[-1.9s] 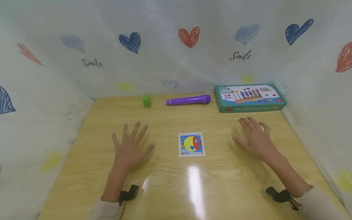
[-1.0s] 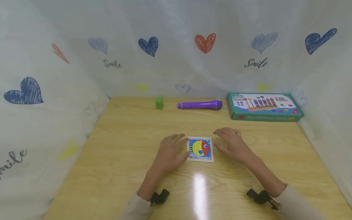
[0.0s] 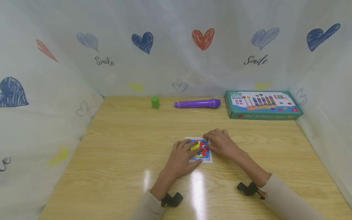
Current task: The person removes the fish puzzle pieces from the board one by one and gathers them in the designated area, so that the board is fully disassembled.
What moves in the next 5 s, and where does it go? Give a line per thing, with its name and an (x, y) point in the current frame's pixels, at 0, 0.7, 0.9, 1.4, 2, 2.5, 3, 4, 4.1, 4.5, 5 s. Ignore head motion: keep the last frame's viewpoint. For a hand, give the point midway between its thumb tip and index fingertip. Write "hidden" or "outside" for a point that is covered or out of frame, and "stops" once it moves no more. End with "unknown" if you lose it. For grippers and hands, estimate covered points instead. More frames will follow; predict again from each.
blue and red corner puzzle piece: (206, 142) (206, 142) (206, 142) (206, 141) (212, 139) (220, 136) (230, 136) (247, 136) (249, 137) (252, 138) (253, 138)
right hand: (204, 143) (204, 144) (204, 143) (204, 143) (212, 139) (221, 136) (231, 136) (248, 137) (250, 138) (254, 138) (255, 139)

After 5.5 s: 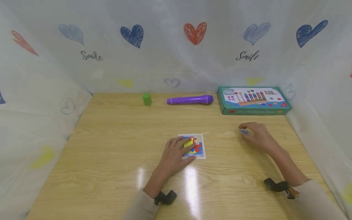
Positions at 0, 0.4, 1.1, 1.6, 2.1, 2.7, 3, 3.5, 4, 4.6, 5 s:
yellow, red and blue edge puzzle piece: (192, 139) (192, 139) (192, 139) (192, 139) (192, 139) (192, 139) (192, 139) (192, 139) (191, 139) (195, 135) (200, 134)
right hand: (240, 132) (227, 132) (209, 136) (201, 137) (197, 138) (194, 139) (194, 140) (193, 139) (193, 138) (198, 135) (203, 135)

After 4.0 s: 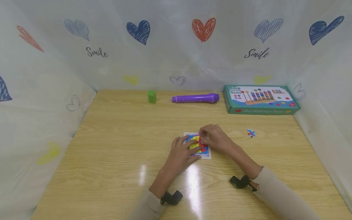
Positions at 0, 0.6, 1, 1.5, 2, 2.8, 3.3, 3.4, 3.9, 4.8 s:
yellow, red and blue edge puzzle piece: (196, 137) (200, 134) (205, 133) (209, 132) (213, 132) (219, 131) (224, 131) (225, 131) (229, 131) (236, 131)
right hand: (199, 137) (204, 134) (209, 134) (213, 134) (217, 134) (224, 133) (228, 133) (229, 133) (233, 133) (241, 133)

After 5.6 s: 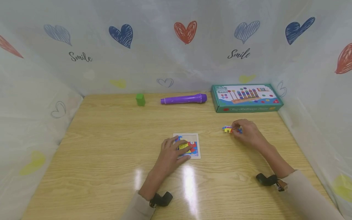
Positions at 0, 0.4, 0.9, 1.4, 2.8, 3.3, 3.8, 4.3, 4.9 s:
right hand: (233, 131) (234, 131) (233, 131) (230, 130) (186, 138) (181, 140) stops

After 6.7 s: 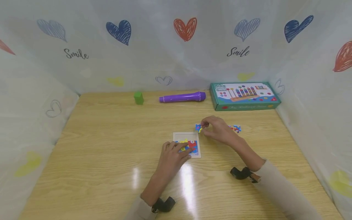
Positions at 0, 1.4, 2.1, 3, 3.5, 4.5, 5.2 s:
blue and yellow corner puzzle piece: (199, 128) (213, 126) (216, 126) stops
right hand: (201, 129) (216, 127) (219, 127) (219, 129) (220, 129) (197, 140) (193, 144)

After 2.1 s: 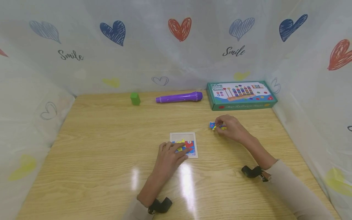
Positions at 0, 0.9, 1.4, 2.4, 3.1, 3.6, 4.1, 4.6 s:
right hand: (216, 127) (216, 129) (217, 129) (194, 140) (190, 144) (191, 144) (191, 141) (191, 140)

